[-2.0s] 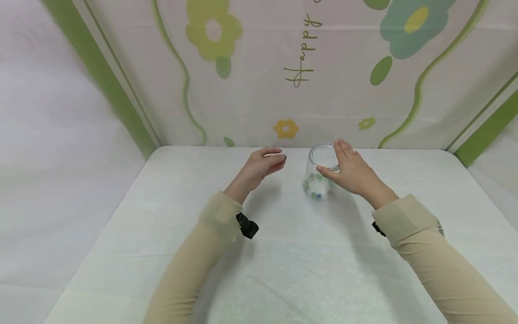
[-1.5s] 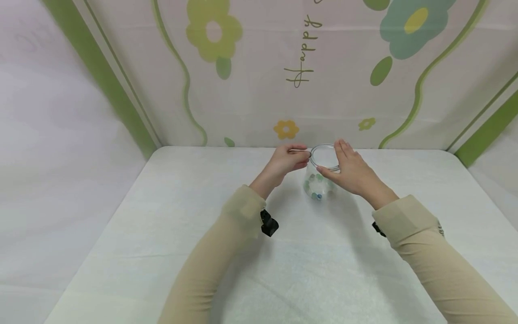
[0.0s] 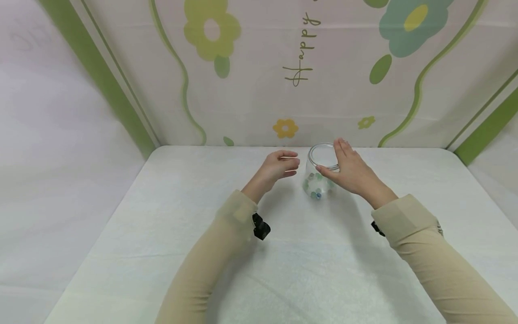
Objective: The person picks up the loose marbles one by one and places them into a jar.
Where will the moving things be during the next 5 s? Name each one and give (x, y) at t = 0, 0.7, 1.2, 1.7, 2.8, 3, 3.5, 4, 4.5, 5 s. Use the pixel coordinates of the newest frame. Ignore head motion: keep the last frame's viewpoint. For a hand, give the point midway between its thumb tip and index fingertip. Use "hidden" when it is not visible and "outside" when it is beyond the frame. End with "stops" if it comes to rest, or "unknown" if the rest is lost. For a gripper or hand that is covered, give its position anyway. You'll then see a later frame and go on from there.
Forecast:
green glass marble: hidden hidden (229, 214) (229, 214) (229, 214) (229, 214) (230, 215) (231, 210) (240, 187) (253, 165)
left hand: (299, 158) (279, 170) (262, 176) (246, 186) (228, 207) (229, 209) (230, 212) (232, 207) (238, 184) (250, 161)

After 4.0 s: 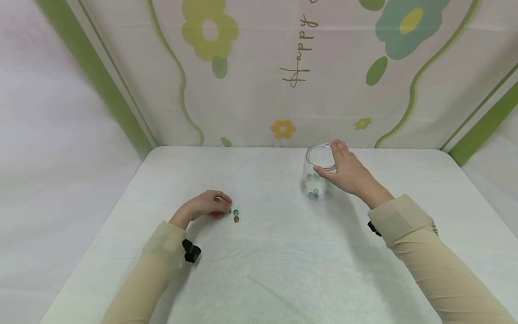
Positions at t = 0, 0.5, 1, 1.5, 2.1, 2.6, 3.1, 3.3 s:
green glass marble: (229, 211) (238, 187) (251, 165) (271, 156) (305, 151) hidden hidden hidden
left hand: (230, 207) (236, 185) (248, 162) (268, 151) (303, 147) (314, 147) (312, 147) (308, 148)

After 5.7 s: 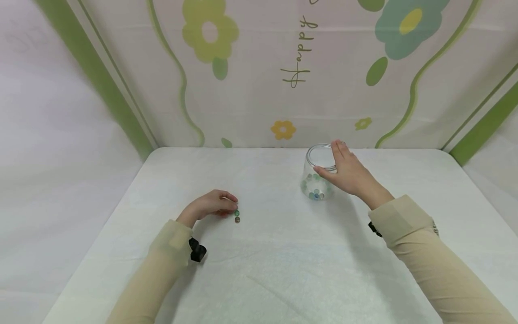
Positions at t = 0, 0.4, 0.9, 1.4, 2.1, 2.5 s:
teal glass marble: (236, 213) (236, 213) (238, 214) (240, 209) (251, 173) (264, 157)
left hand: (236, 206) (236, 209) (239, 210) (241, 206) (247, 170) (258, 155)

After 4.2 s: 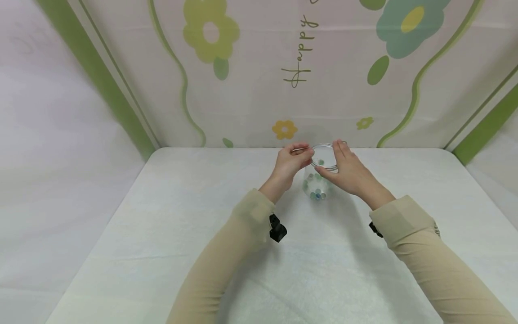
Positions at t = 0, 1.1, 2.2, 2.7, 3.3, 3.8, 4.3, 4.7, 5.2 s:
brown glass marble: hidden hidden (238, 219) (238, 219) (238, 219) (238, 219) (239, 219) (241, 216) (246, 195)
left hand: (313, 148) (299, 165) (265, 194) (251, 201) (244, 207) (241, 214) (239, 218) (241, 214) (244, 194)

